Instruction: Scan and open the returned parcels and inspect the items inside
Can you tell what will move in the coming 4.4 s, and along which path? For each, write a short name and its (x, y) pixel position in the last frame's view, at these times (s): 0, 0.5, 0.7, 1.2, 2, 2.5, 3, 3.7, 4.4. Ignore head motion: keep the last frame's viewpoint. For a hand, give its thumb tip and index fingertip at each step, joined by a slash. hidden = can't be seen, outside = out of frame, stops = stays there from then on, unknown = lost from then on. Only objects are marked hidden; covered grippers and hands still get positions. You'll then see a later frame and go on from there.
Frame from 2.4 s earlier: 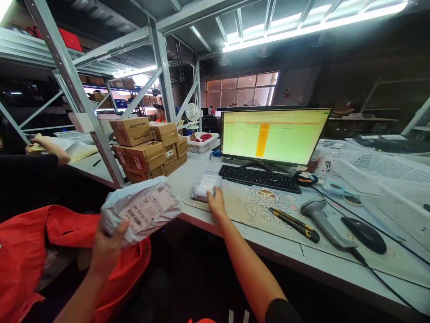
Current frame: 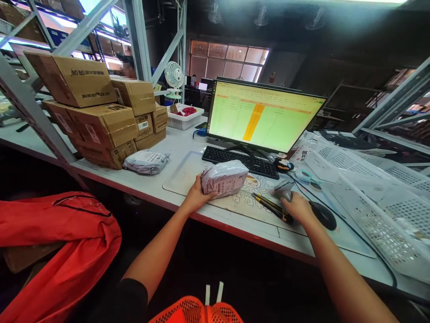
large grey plastic mailer: (225, 179) (224, 178) (225, 179) (227, 180) (215, 192) (220, 189) (223, 199) (217, 205) (207, 296)
grey barcode scanner: (286, 192) (288, 203) stops
yellow and black utility knife: (273, 208) (273, 208) (273, 208) (273, 208) (214, 174) (265, 194) (272, 212) stops
left hand: (216, 194)/(206, 174) (215, 193)/(206, 175) (215, 193)/(206, 175) (205, 192)/(206, 173) (206, 201)/(198, 175) (214, 197)/(213, 179) (222, 189)/(219, 192) (196, 220)/(198, 230) (204, 286)/(198, 284)
right hand: (281, 198)/(288, 198) (265, 175)/(264, 169) (261, 175)/(261, 171) (254, 181)/(254, 173) (219, 176)/(214, 171) (266, 201)/(262, 190) (223, 180)/(219, 173) (211, 183)/(211, 182) (216, 289)/(211, 279)

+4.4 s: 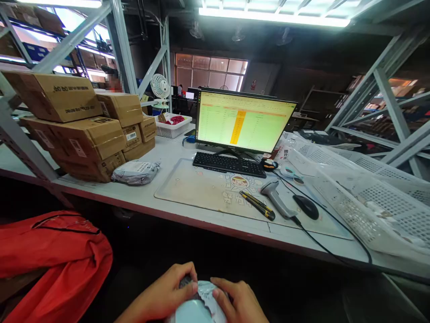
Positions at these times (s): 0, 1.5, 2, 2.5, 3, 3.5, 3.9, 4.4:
large grey plastic mailer: (205, 303) (214, 300) hidden hidden hidden hidden hidden hidden
light blue product box: (191, 314) (184, 303) (199, 223) (223, 178) (218, 174) (224, 173) (221, 176) (216, 176)
left hand: (201, 292)/(196, 292) (178, 310)/(176, 273) (174, 219)/(179, 214) (218, 193)/(203, 180) (212, 190)/(202, 185) (226, 200)/(214, 184) (222, 200)/(206, 184) (221, 196)/(203, 184)
right hand: (214, 294)/(209, 286) (218, 282)/(218, 297) unknown

